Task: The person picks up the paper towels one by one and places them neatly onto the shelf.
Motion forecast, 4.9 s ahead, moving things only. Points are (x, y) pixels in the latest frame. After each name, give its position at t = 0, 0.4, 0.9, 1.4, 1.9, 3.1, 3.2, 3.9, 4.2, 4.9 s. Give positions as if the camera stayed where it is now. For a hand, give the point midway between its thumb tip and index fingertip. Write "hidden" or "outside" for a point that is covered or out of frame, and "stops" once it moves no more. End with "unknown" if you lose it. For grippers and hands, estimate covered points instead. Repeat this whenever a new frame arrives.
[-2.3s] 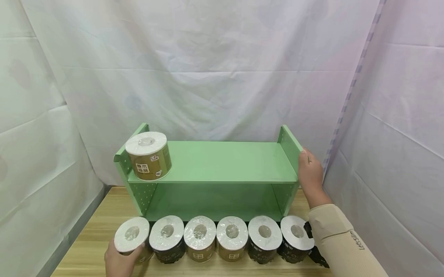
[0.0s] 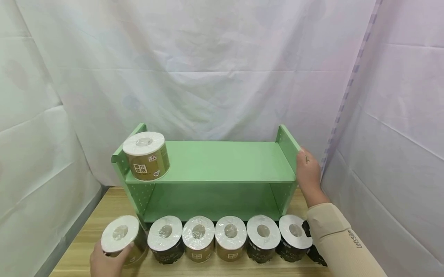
gold-wrapped paper roll: (125, 240) (124, 238) (122, 235) (121, 231) (119, 227) (120, 220) (121, 220) (124, 215) (127, 212) (133, 205)
left hand: (115, 244) (114, 242) (113, 240) (111, 237) (108, 233) (109, 224) (110, 223) (115, 220) (117, 217) (120, 212)

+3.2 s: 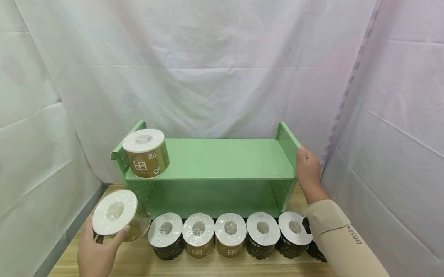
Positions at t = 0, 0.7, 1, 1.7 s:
gold-wrapped paper roll: (121, 217) (125, 213) (127, 210) (133, 202)
left hand: (110, 220) (115, 217) (117, 215) (120, 209)

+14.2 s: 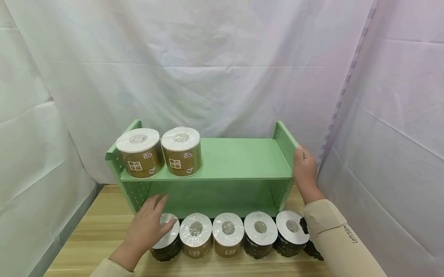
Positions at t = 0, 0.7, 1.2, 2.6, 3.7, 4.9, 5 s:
left hand: (170, 209) (169, 216) (170, 220) (171, 232) stops

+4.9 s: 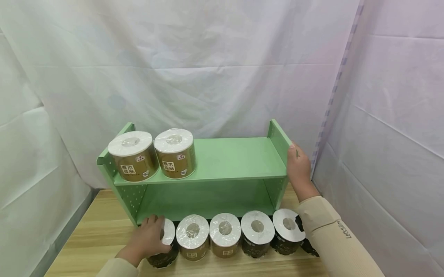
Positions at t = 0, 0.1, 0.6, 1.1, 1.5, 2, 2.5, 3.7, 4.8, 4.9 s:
black-wrapped paper roll: (160, 242) (160, 242) (159, 244) (158, 245) (156, 244) (155, 242) (153, 240) (156, 233) (169, 223) (170, 222)
left hand: (165, 236) (165, 236) (164, 237) (162, 238) (160, 237) (159, 236) (158, 233) (160, 225) (173, 213) (175, 212)

